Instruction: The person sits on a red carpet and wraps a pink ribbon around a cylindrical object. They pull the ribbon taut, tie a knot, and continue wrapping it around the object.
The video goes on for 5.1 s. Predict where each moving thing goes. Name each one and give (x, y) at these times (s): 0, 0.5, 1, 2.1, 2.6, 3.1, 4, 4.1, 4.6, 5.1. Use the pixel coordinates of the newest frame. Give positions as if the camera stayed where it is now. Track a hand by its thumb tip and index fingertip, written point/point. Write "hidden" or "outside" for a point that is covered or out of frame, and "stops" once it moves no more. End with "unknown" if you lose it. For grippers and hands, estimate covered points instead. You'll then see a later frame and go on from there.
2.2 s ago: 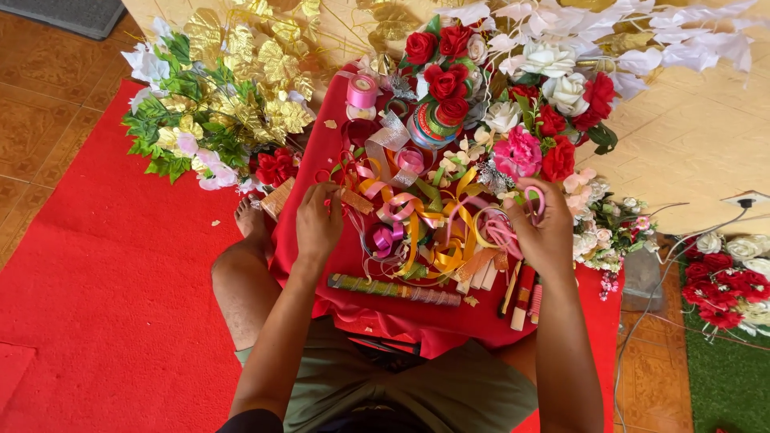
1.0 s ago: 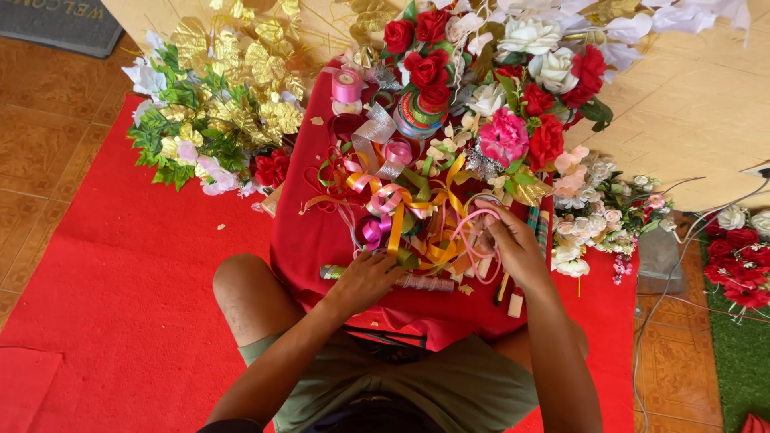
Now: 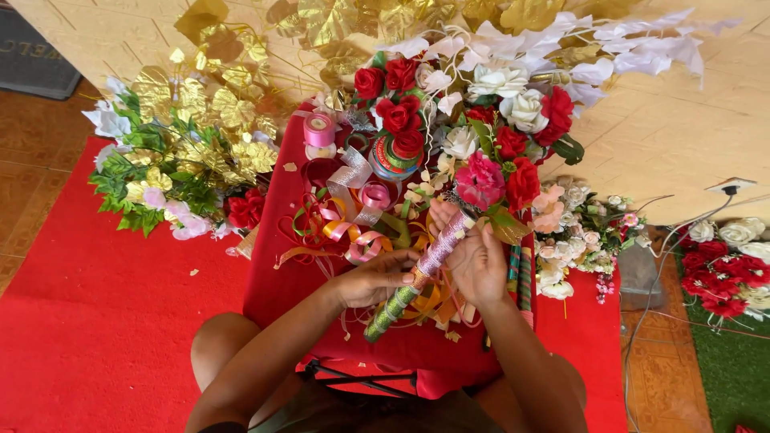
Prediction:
green and lilac wrapped tube: (417, 278) (360, 247) (371, 294) (343, 287) (353, 284) (354, 257) (418, 258) (418, 261) (420, 288) (431, 291)
pink cord ribbon: (463, 259) (401, 266) (412, 291) (419, 288) (406, 290) (409, 274) (485, 211) (479, 217) (410, 248) (423, 255)
left hand: (411, 278)/(425, 268) (350, 255)/(373, 237) (358, 299)/(380, 285) (325, 300)/(354, 285) (336, 296)/(362, 281) (345, 260)/(362, 246) (420, 260)/(429, 250) (417, 265)/(425, 254) (419, 287)/(425, 277) (418, 292)/(418, 271)
right hand: (492, 227)/(450, 204) (424, 297)/(419, 268) (430, 286)/(431, 255) (467, 300)/(459, 273) (421, 305)/(413, 291) (442, 277)/(436, 267) (502, 214)/(510, 189) (507, 223)/(505, 197) (459, 243)/(461, 216) (464, 240)/(472, 219)

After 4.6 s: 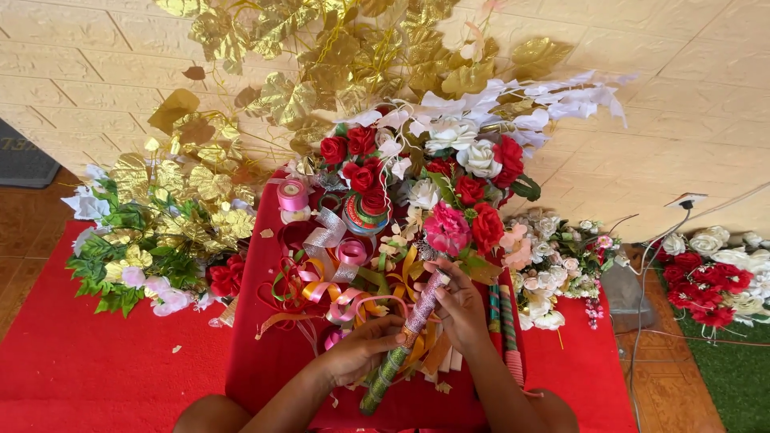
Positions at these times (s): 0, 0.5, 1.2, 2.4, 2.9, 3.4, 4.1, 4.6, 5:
green and lilac wrapped tube: (405, 340) (417, 342) (390, 351) (373, 335) (364, 337) (362, 347) (362, 341) stops
pink cord ribbon: (391, 301) (405, 306) (411, 304) (426, 301) (404, 311) (402, 327) (405, 320) stops
left hand: (404, 340)/(410, 328) (402, 346)/(402, 323) (406, 333)/(405, 323) (397, 329)/(398, 320) (395, 330)/(393, 326) (394, 346)/(397, 341) (389, 345)/(390, 336) (394, 335)/(389, 337) (391, 331)/(389, 334)
right hand: (437, 290)/(437, 262) (442, 286)/(448, 264) (416, 301)/(424, 278) (401, 322)/(397, 316) (420, 306)/(415, 302) (424, 297)/(398, 309) (422, 315)/(424, 297) (417, 315)/(419, 300) (421, 313)/(426, 297)

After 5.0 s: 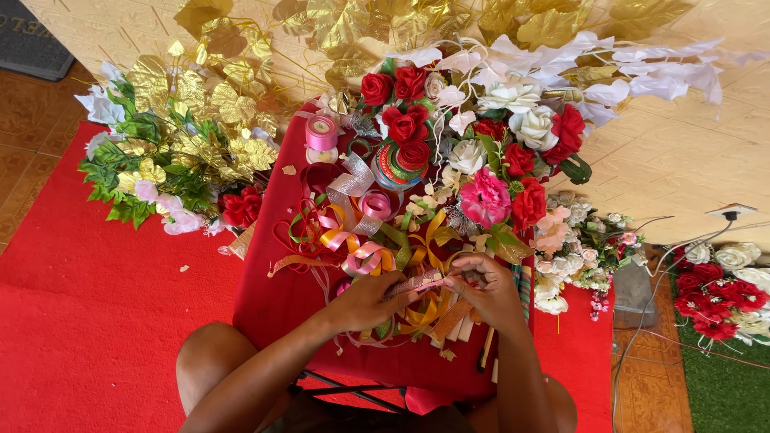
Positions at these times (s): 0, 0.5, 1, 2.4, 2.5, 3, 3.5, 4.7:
green and lilac wrapped tube: (379, 296) (378, 296) (378, 297) (363, 301) (363, 299) (361, 281) (359, 274) (357, 303)
pink cord ribbon: (427, 283) (426, 283) (426, 283) (422, 283) (422, 281) (396, 261) (392, 270) (429, 306)
left hand: (412, 295)/(408, 297) (412, 296)/(407, 298) (412, 295)/(406, 300) (404, 294)/(399, 294) (405, 294)/(399, 293) (388, 260)/(392, 265) (387, 256)/(388, 258) (408, 309)/(406, 305)
right hand: (445, 282)/(453, 266) (445, 282)/(452, 266) (443, 284)/(450, 267) (436, 284)/(443, 268) (436, 282)/(444, 259) (389, 308)/(384, 283) (400, 303)/(392, 308) (427, 289)/(420, 288)

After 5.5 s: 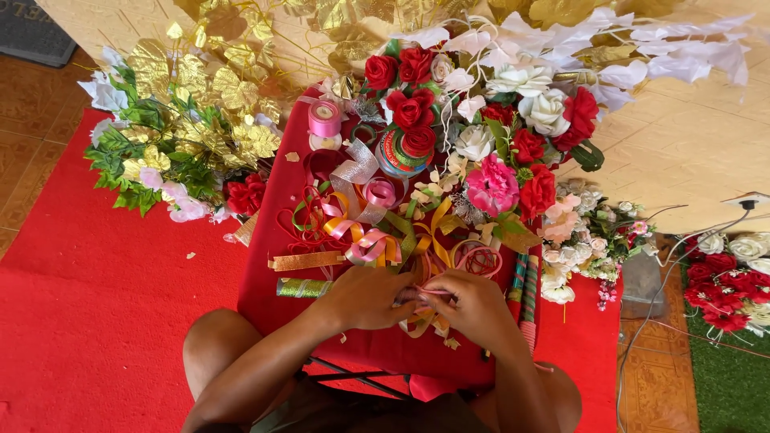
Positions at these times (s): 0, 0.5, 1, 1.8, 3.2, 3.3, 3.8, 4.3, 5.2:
green and lilac wrapped tube: (357, 291) (377, 278) (381, 285) (380, 293) (379, 285) (379, 284) (366, 291) (367, 286) (363, 282)
pink cord ribbon: (426, 291) (419, 257) (416, 265) (418, 267) (410, 258) (409, 258) (421, 271) (422, 269) (417, 263)
left hand: (419, 305)/(397, 298) (408, 260)/(403, 269) (412, 260)/(416, 273) (416, 266)/(418, 278) (417, 272)/(423, 255) (416, 274)/(419, 259) (417, 292)/(417, 270) (415, 287)/(413, 261) (406, 279)/(404, 256)
right hand: (425, 297)/(423, 289) (429, 286)/(422, 262) (423, 276)/(419, 266) (424, 276)/(422, 273) (419, 273)/(416, 271) (416, 276)/(417, 272) (444, 263)/(443, 249) (445, 265)/(451, 264) (447, 257)/(456, 248)

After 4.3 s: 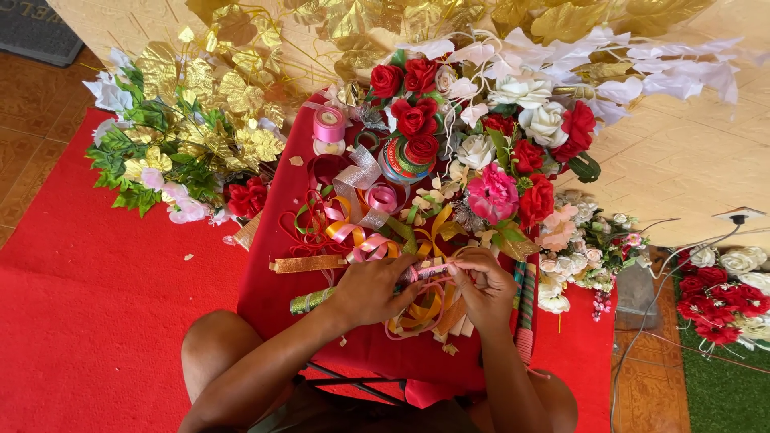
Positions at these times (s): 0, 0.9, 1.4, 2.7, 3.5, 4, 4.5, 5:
green and lilac wrapped tube: (371, 287) (366, 284) (372, 272) (357, 306) (381, 284) stops
pink cord ribbon: (425, 272) (420, 266) (404, 251) (421, 295) (415, 266) stops
left hand: (418, 289)/(415, 264) (409, 281)/(407, 259) (403, 260)/(404, 254) (414, 315)/(405, 294) (416, 278)/(406, 267) (410, 280)/(405, 266) (412, 283)/(410, 265) (412, 281)/(412, 264)
right hand: (448, 268)/(454, 267) (449, 261)/(457, 252) (420, 274)/(409, 272) (426, 291)/(422, 292) (429, 278)/(419, 278) stops

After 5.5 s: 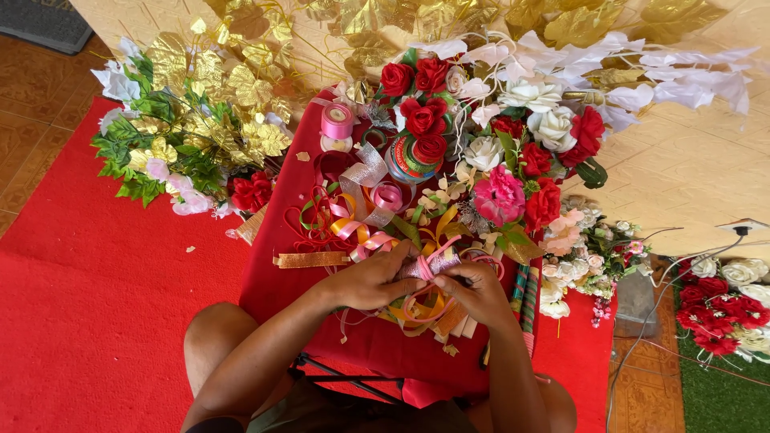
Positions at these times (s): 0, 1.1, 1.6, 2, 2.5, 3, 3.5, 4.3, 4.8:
green and lilac wrapped tube: (389, 284) (369, 296) (373, 273) (381, 280) (381, 320) (366, 293) (394, 265) (409, 318) (381, 330)
pink cord ribbon: (425, 268) (433, 291) (428, 262) (432, 268) (440, 326) (429, 286) (436, 246) (449, 302) (450, 340)
left hand: (421, 281)/(421, 268) (419, 306)/(426, 283) (422, 280)/(418, 255) (422, 281)/(423, 263) (425, 339)/(438, 318) (414, 300)/(420, 280) (431, 266)/(424, 250) (438, 334)/(451, 312) (443, 359)/(449, 328)
right hand: (435, 279)/(430, 285) (441, 293)/(437, 287) (439, 288)/(433, 273) (446, 282)/(435, 282) (448, 291)/(449, 297) (441, 292)/(440, 286) (454, 270)/(451, 259) (485, 287)/(477, 285) (463, 284)/(469, 292)

